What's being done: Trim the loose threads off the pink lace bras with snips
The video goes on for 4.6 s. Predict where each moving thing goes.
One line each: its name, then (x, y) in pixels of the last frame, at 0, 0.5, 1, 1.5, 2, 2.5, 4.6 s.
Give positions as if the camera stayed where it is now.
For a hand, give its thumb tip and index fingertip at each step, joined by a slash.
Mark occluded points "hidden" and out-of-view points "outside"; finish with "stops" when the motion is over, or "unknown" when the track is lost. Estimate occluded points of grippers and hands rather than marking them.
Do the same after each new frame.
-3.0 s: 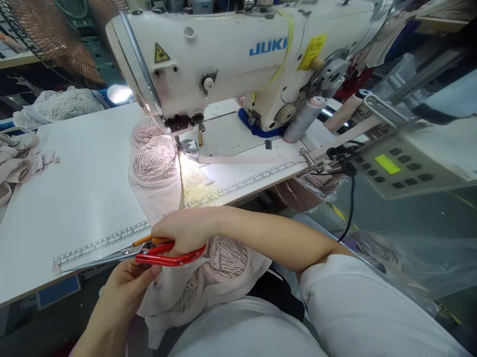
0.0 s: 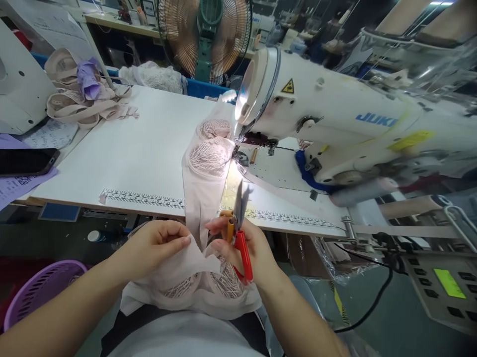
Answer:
red and orange handled snips: (238, 233) (228, 234) (296, 262) (241, 271) (227, 274) (245, 288) (237, 261)
pink lace bra: (195, 281) (205, 285) (204, 275) (213, 289) (190, 272) (194, 283) (199, 279)
left hand: (194, 239)/(190, 250) (213, 244)/(202, 246) (172, 242)/(172, 247) (204, 267)/(204, 279) (158, 247)/(179, 251) (185, 238)/(198, 212) (215, 237)/(202, 244)
right hand: (210, 244)/(214, 233) (203, 250)/(214, 240) (268, 258)/(272, 258) (243, 272)/(247, 271) (229, 284)/(244, 276) (233, 292)/(237, 286) (224, 269)/(241, 275)

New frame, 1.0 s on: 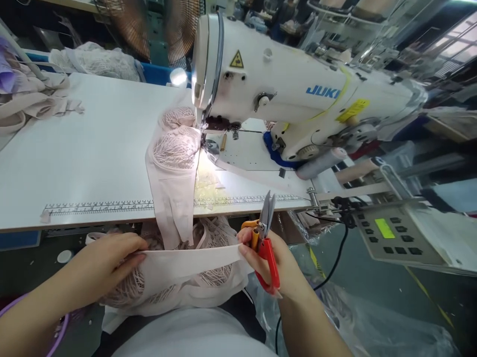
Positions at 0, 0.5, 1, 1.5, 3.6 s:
red and orange handled snips: (265, 243) (216, 265) (202, 271) (223, 279) (214, 254)
pink lace bra: (179, 278) (190, 290) (161, 280) (167, 291) (172, 285)
left hand: (141, 251)/(145, 256) (179, 270)/(181, 281) (120, 263)/(148, 261) (149, 246)/(158, 215) (185, 237)/(173, 247)
right hand: (241, 245)/(244, 244) (218, 265)/(221, 264) (205, 281)/(219, 269) (213, 286)/(215, 279) (201, 265)/(220, 266)

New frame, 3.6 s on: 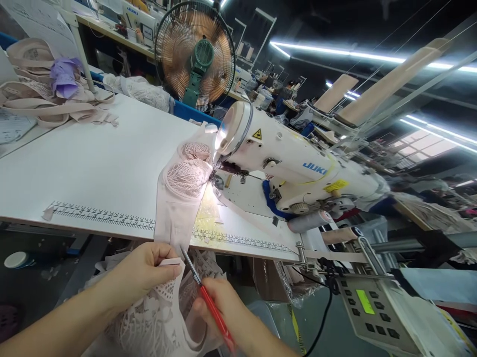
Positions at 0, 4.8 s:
red and orange handled snips: (204, 293) (175, 263)
pink lace bra: (186, 174) (164, 320)
right hand: (189, 303)/(207, 309) (184, 277)/(195, 266)

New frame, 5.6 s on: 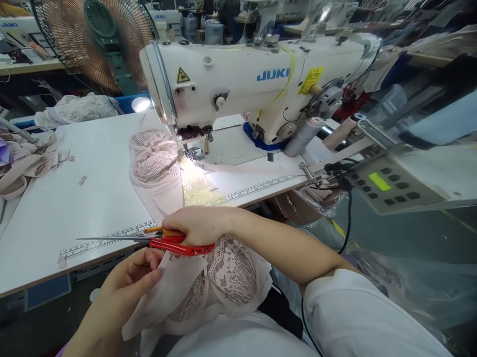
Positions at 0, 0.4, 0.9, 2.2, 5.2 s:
red and orange handled snips: (153, 240) (150, 242) (148, 249) (192, 280) (201, 280)
pink lace bra: (205, 283) (209, 281) (210, 282) (172, 303) (154, 312)
left hand: (164, 265)/(154, 273) (169, 262)/(157, 268) (167, 256)/(170, 257) (160, 259)/(155, 278) (108, 303)/(111, 305)
right hand: (174, 252)/(179, 239) (174, 253)/(177, 242) (176, 252)/(178, 243) (182, 310)/(204, 297) (206, 286)/(217, 278)

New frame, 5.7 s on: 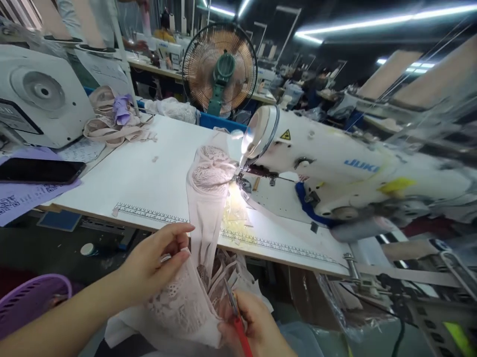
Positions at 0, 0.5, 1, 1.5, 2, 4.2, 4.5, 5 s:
red and orange handled snips: (237, 319) (262, 263) (252, 244) (238, 240) (241, 239) (238, 272) (237, 273) (250, 273)
pink lace bra: (183, 302) (214, 313) (209, 307) (202, 299) (204, 293) (194, 290) (195, 290) (200, 294)
left hand: (181, 249)/(193, 231) (215, 259)/(230, 228) (221, 266)/(216, 279) (218, 253)/(203, 265) (220, 250)/(206, 263) (218, 247)/(207, 256) (216, 247)/(202, 258) (210, 254)/(210, 266)
right hand: (225, 332)/(231, 326) (233, 269)/(243, 263) (225, 260)/(237, 252) (214, 252)/(226, 243) (216, 249)/(228, 242) (224, 287)/(245, 282) (220, 286)/(244, 284) (234, 281)/(258, 277)

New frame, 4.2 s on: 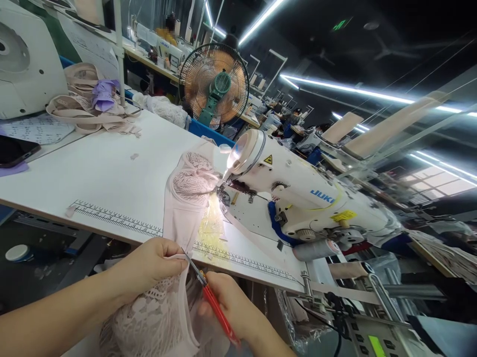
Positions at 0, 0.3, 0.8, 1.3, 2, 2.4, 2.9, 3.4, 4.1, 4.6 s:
red and orange handled snips: (207, 291) (206, 292) (220, 293) (213, 295) (209, 296) (210, 301) (221, 296) (221, 296) (220, 299) (221, 300)
pink lace bra: (157, 315) (157, 314) (163, 320) (168, 321) (178, 327) (179, 325) (181, 318) (186, 322) stops
left hand: (191, 264)/(177, 273) (189, 263)/(171, 275) (181, 271)/(179, 285) (176, 276)/(182, 279) (182, 282)/(190, 289) (186, 287)/(187, 294) (192, 262)/(185, 266) (201, 275)/(178, 288) (199, 274)/(176, 288) (199, 276)/(174, 290)
right hand: (191, 310)/(213, 302) (186, 307)/(211, 304) (203, 303)/(227, 297) (204, 317)/(227, 304) (206, 313)/(215, 298) (217, 320)/(225, 317) (212, 322)/(238, 315) (213, 329)/(225, 306) (216, 326)/(234, 315) (220, 317)/(239, 319)

